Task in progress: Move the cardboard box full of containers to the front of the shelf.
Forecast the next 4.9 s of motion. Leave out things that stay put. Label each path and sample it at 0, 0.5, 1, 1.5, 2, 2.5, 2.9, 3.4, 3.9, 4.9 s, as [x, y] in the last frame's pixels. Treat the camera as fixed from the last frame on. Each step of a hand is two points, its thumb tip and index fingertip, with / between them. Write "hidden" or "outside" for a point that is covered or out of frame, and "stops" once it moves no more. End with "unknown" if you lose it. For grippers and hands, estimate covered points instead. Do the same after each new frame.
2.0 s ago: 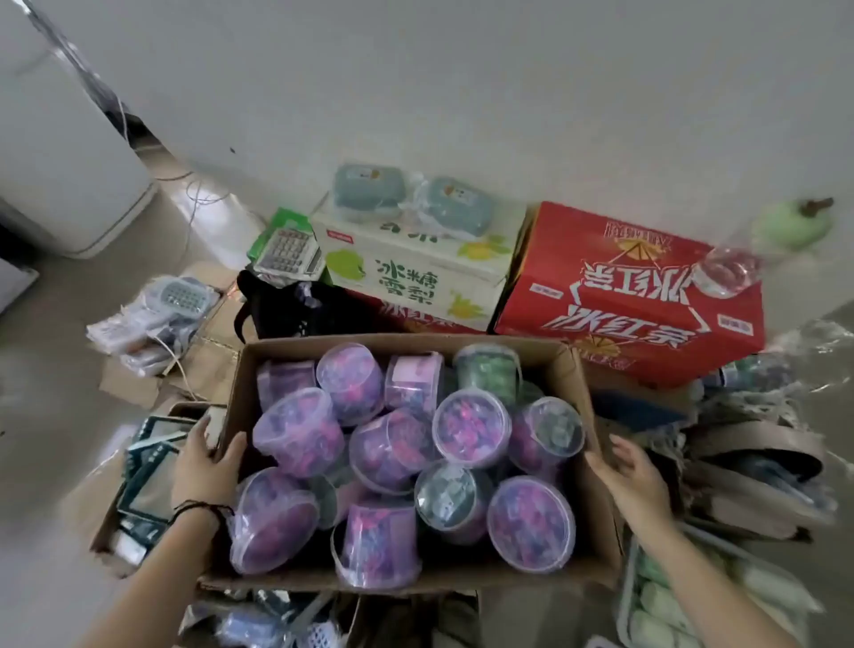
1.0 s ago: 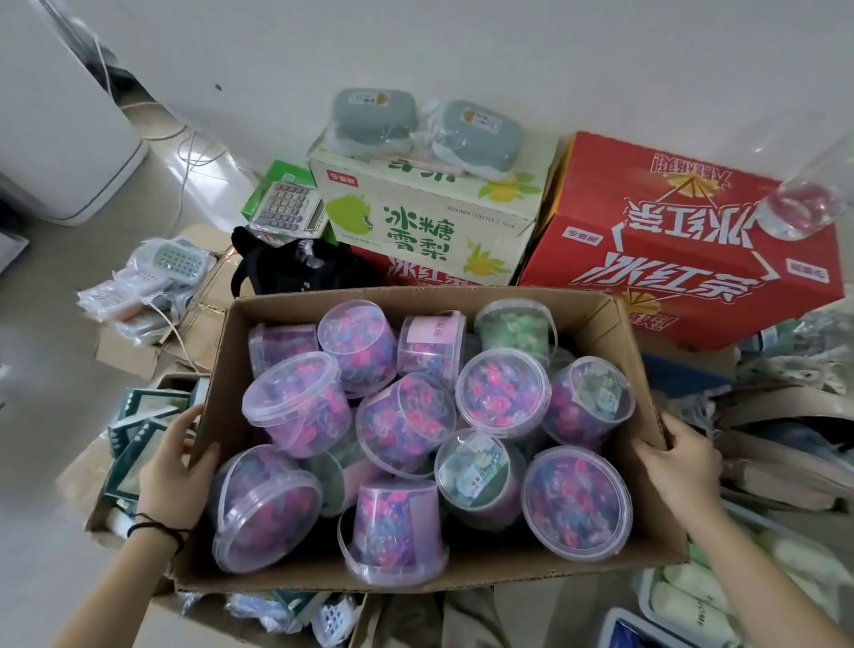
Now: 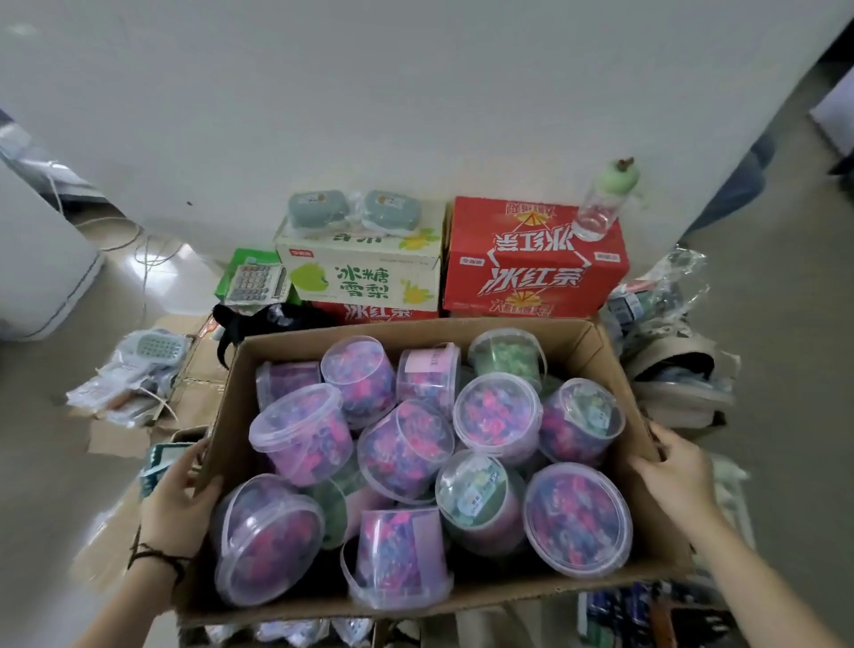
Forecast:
open cardboard box: [427, 468] [511, 570] outside outside hidden hidden hidden hidden hidden hidden
clear tub of pink pods: [303, 433] [398, 454] [721, 646] outside hidden hidden hidden hidden hidden hidden
clear tub of pink pods: [498, 418] [616, 567] outside hidden hidden hidden hidden hidden hidden hidden
clear tub of pink pods: [267, 538] [314, 531] [541, 619] outside outside hidden hidden hidden hidden hidden
clear tub of pink pods: [404, 450] [486, 528] outside outside hidden hidden hidden hidden hidden hidden
clear tub of pink pods: [287, 381] [401, 382] [699, 522] outside outside hidden hidden hidden hidden hidden
clear tub of pink pods: [359, 378] [469, 415] [775, 615] outside hidden hidden hidden hidden hidden hidden
clear tub of pink pods: [427, 375] [542, 454] outside outside hidden hidden hidden hidden hidden hidden
left hand: [225, 484]/[213, 445] [302, 459]/[314, 414] [626, 589]/[616, 511] outside outside unknown
right hand: [632, 460]/[636, 422] outside outside unknown

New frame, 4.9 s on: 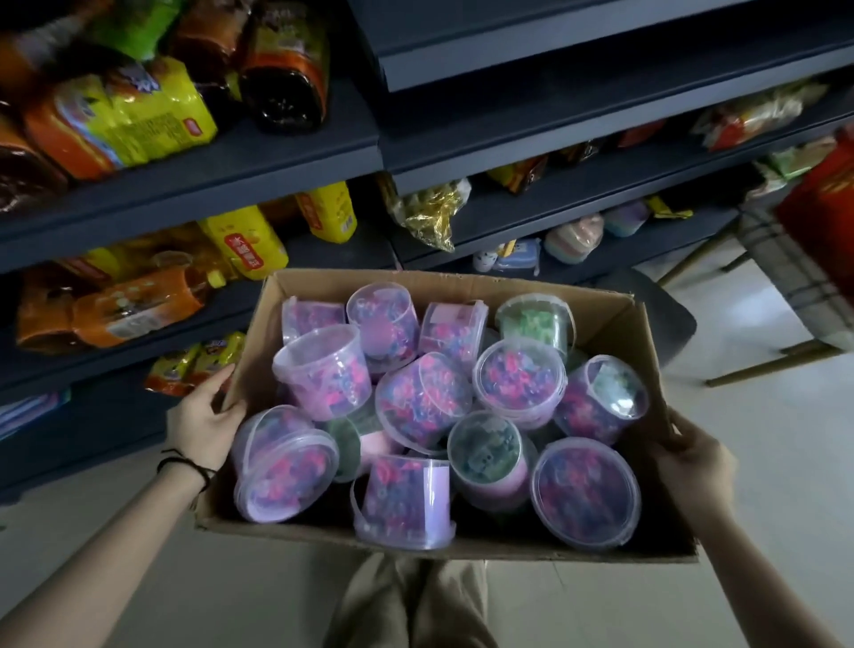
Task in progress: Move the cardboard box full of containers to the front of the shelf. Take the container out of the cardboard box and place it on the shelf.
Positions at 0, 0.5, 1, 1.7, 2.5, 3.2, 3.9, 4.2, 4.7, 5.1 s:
open cardboard box: [451, 412] [475, 405] [473, 411] [493, 415] stops
clear tub of pink pods: [323, 373] [380, 362] [385, 368] [390, 362] [419, 380] outside hidden hidden hidden hidden
clear tub of pink pods: [519, 381] [526, 374] [527, 384] [522, 381] [506, 378] [245, 67] hidden hidden outside outside
clear tub of pink pods: [284, 465] [348, 439] stops
clear tub of pink pods: [423, 401] [452, 390] [453, 396] [456, 398] [456, 398] [456, 398] hidden hidden hidden hidden
clear tub of pink pods: [312, 318] [364, 326] [367, 330] [370, 338] stops
clear tub of pink pods: [383, 323] [418, 332] stops
clear tub of pink pods: [452, 331] [474, 334] [477, 342] stops
left hand: [243, 403]/[234, 366] [317, 394]/[309, 366] [326, 393]/[315, 370] [414, 371]/[360, 346] [438, 391]/[383, 344] outside unknown
right hand: [646, 442]/[642, 409] [624, 419]/[619, 392] [614, 430]/[630, 406] [502, 415]/[529, 342] [485, 384]/[529, 329] [67, 16]/outside unknown

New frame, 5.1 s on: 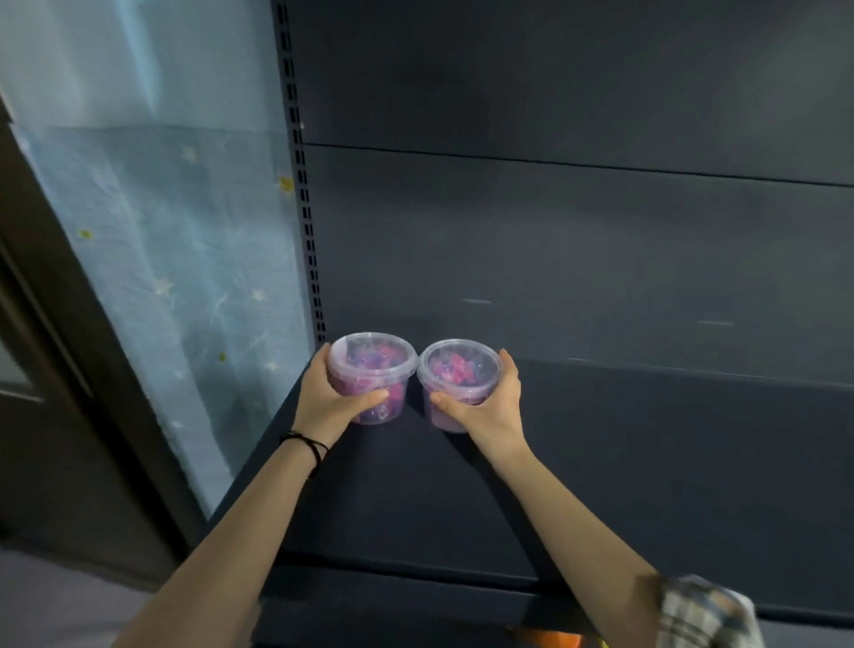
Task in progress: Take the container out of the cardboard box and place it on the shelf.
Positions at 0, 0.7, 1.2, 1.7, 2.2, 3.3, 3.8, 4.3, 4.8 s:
clear tub of pink pods: [371, 377] [363, 340] stops
clear tub of pink pods: [459, 382] [439, 345] [447, 349] stops
left hand: [388, 398]/[358, 351] [377, 356]/[331, 338] [415, 380]/[398, 379] outside outside outside outside outside outside
right hand: [431, 403]/[481, 354] [408, 353]/[482, 328] [523, 401]/[544, 378] outside outside outside outside outside outside

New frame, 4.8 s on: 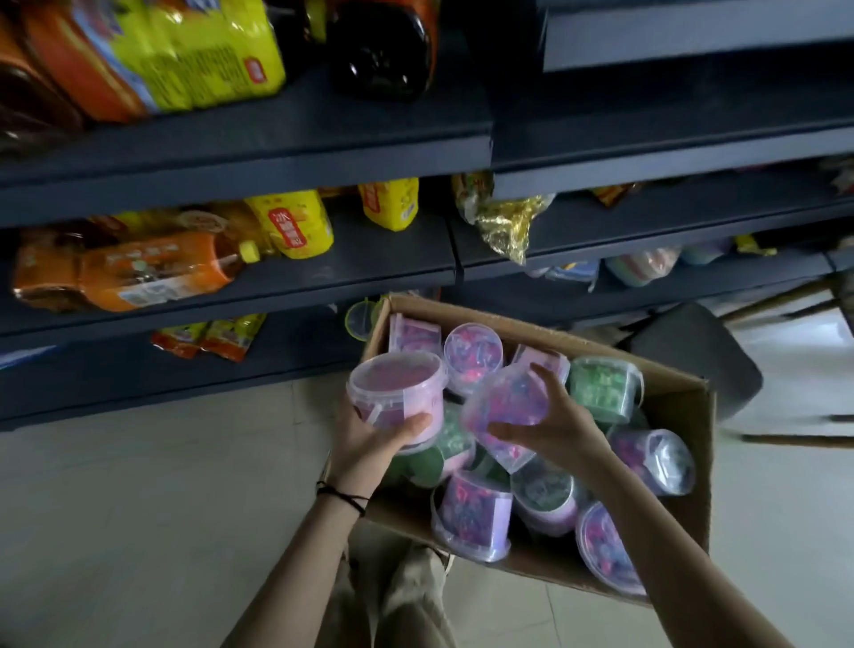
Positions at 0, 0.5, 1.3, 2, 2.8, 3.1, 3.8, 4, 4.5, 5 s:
clear tub of pink pods: [507, 412] hidden hidden hidden outside outside stops

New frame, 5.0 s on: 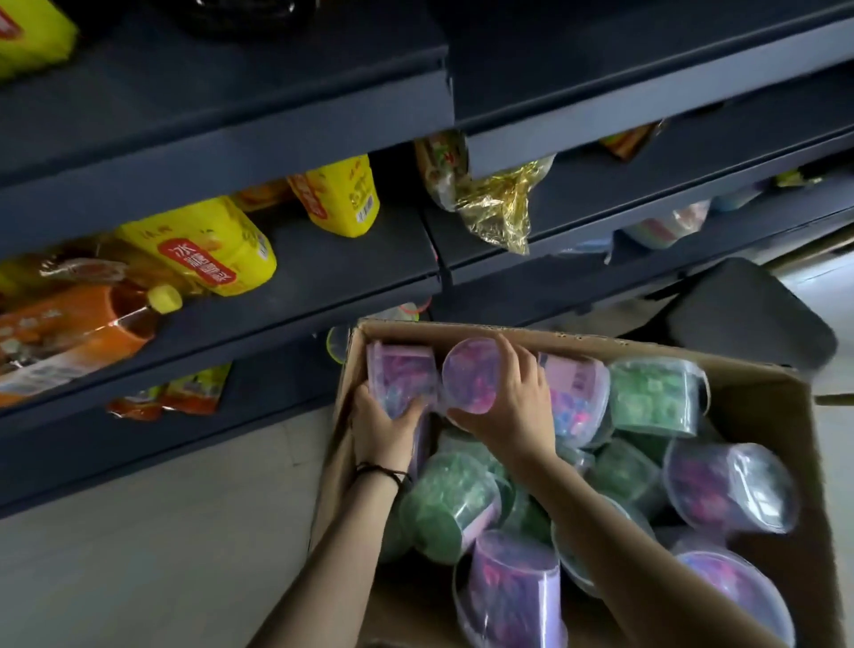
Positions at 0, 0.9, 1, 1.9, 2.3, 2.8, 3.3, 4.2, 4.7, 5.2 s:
clear tub of pink pods: [402, 378] [450, 433] [446, 432] [435, 449] [413, 461] hidden hidden hidden hidden hidden
clear tub of pink pods: [474, 378] [520, 484] [521, 484] [531, 470] [520, 476] [447, 260] hidden hidden hidden hidden
left hand: [427, 398]/[380, 387] [469, 425]/[425, 423] [466, 426]/[421, 416] [467, 459]/[413, 421] [437, 467]/[404, 425] unknown
right hand: [448, 408]/[496, 335] [505, 523]/[554, 472] [512, 494]/[557, 470] [511, 491]/[564, 445] [489, 521]/[562, 437] unknown

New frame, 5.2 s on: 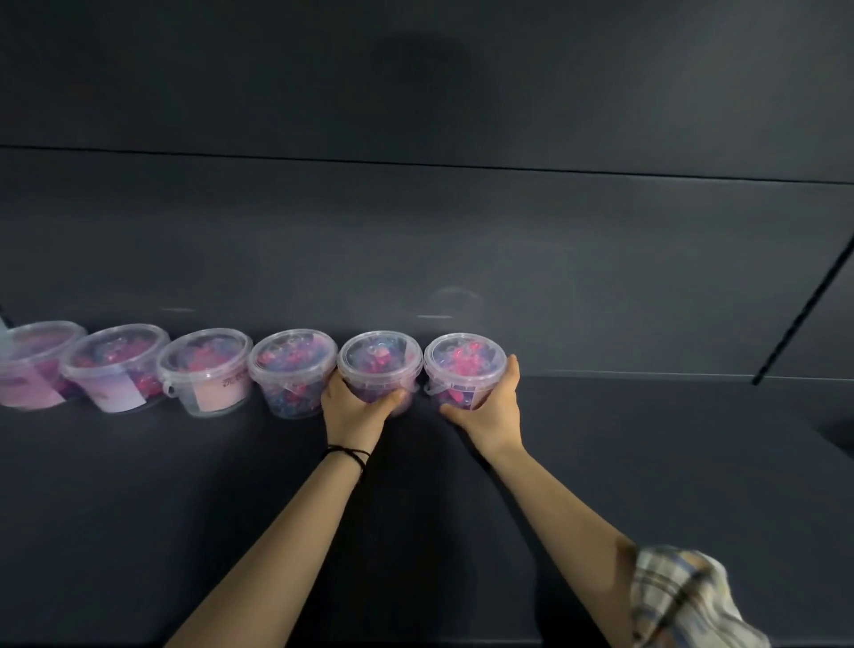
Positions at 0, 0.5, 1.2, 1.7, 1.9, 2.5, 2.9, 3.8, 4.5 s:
left hand: [407, 392]/[356, 361] [442, 506]/[408, 489] outside outside outside outside outside outside outside
right hand: [436, 409]/[507, 354] [544, 527]/[572, 456] outside outside outside outside outside outside outside

